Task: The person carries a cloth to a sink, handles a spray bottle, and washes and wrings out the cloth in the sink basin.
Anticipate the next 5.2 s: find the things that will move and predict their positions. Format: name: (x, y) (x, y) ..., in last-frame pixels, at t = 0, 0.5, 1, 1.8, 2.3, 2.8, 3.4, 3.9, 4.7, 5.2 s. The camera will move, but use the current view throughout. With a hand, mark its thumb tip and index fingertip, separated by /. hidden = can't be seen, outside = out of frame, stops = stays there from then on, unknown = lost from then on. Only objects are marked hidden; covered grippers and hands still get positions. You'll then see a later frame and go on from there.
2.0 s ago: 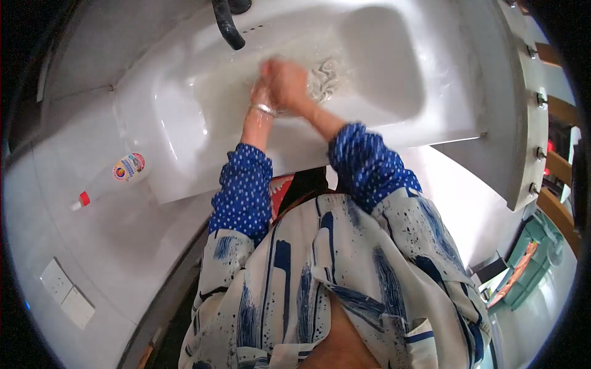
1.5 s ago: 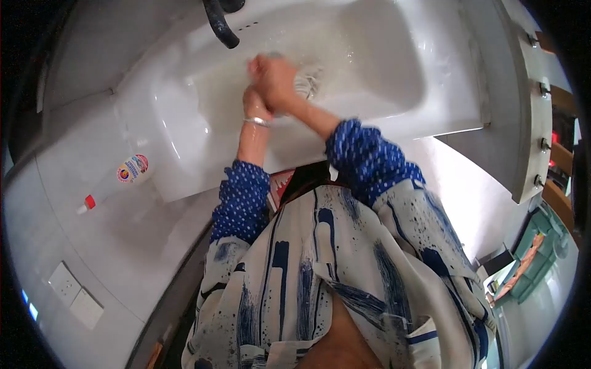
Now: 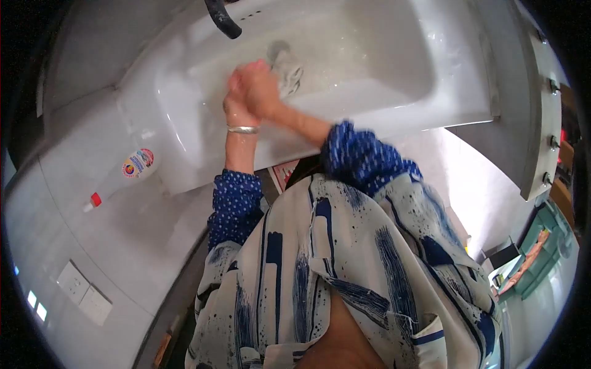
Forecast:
off-white cloth: (282, 77) (267, 83) (281, 71) (272, 81) (271, 64) (259, 79) (281, 56) (276, 69) (282, 69) (267, 76)
left hand: (241, 81)/(249, 66) (234, 85)/(247, 70) (249, 76)/(243, 70) (252, 71)/(264, 65) (245, 70)/(259, 62) (244, 66)/(257, 60) (240, 73)/(260, 68) (239, 90)/(251, 82) (239, 87)/(247, 83) (292, 87)/(284, 77)
right hand: (242, 77)/(244, 78) (239, 73)/(244, 74) (293, 9)/(302, 11) (256, 55)/(265, 56) (247, 73)/(252, 76) (247, 51)/(256, 53) (249, 87)/(252, 78) (299, 28)/(307, 28) (316, 40)/(323, 39) (299, 80)/(296, 62)

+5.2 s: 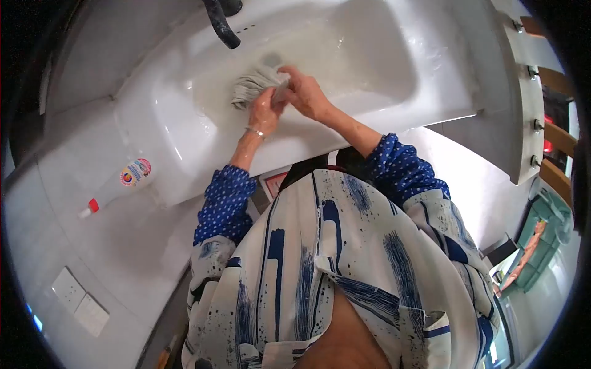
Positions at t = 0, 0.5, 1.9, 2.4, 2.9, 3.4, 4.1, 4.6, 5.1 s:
off-white cloth: (259, 87) (236, 93) (264, 23) (252, 45) (271, 47) (281, 74) (273, 54) stops
left hand: (281, 97)/(274, 88) (211, 88)/(209, 73) outside (205, 26)/(213, 7) (225, 30)/(230, 11) (251, 74)/(247, 64) (221, 107)/(229, 100) (215, 30)/(223, 24) (220, 40)/(227, 36)
right hand: (288, 89)/(284, 73) (285, 94)/(278, 74) (300, 17)/(283, 32) (302, 31)/(288, 39) (318, 36)/(317, 40) (336, 42)/(337, 33) outside outside (217, 33)/(220, 30)

